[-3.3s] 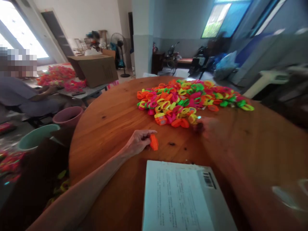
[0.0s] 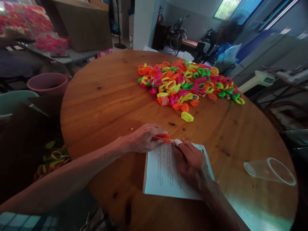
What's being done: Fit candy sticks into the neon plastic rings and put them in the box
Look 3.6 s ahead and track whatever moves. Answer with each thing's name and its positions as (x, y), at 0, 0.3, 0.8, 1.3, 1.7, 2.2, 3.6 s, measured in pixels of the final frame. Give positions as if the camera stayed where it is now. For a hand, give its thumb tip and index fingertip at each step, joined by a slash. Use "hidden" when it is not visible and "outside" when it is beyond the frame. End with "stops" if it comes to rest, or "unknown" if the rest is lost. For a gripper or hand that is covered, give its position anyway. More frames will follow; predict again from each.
neon yellow plastic ring: (187, 117) (187, 117) (187, 117) (187, 117) (187, 117) (187, 117) (179, 122)
small dark tool with white tip: (178, 145) (175, 145) (173, 143) (172, 142) (171, 143) (172, 147) (188, 130)
left hand: (165, 141)/(166, 140) (165, 142)/(166, 141) (165, 140)/(166, 138) (166, 139)/(166, 136) (166, 140)/(167, 135) (166, 132)/(162, 135) (81, 132)/(79, 120)
right hand: (175, 149)/(172, 148) (176, 151)/(171, 152) (176, 153)/(172, 154) (173, 150)/(170, 153) (175, 150)/(170, 152) (174, 152)/(172, 153) (185, 130)/(181, 130)

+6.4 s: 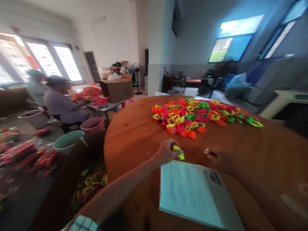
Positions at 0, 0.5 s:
neon yellow plastic ring: (179, 152) (177, 159)
small dark tool with white tip: (210, 153) (195, 173)
left hand: (183, 155)/(180, 150) (179, 162)/(182, 159)
right hand: (207, 155)/(209, 158) (194, 173)/(194, 178)

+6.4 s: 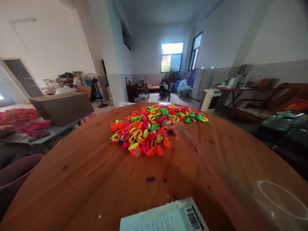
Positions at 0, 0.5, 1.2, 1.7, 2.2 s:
neon orange plastic ring: (151, 152) (151, 152) (151, 152) (151, 152) (150, 161)
small dark tool with white tip: (169, 127) (173, 150) outside (183, 221) (183, 224)

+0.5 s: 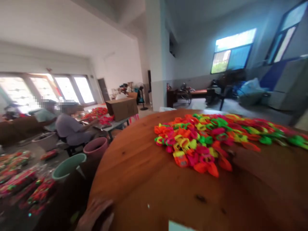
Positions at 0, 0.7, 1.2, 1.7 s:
small dark tool with white tip: (229, 164) outside outside outside
left hand: (110, 207)/(112, 199) (168, 226)/(173, 217) (191, 163)/(190, 158) (186, 164)/(183, 163)

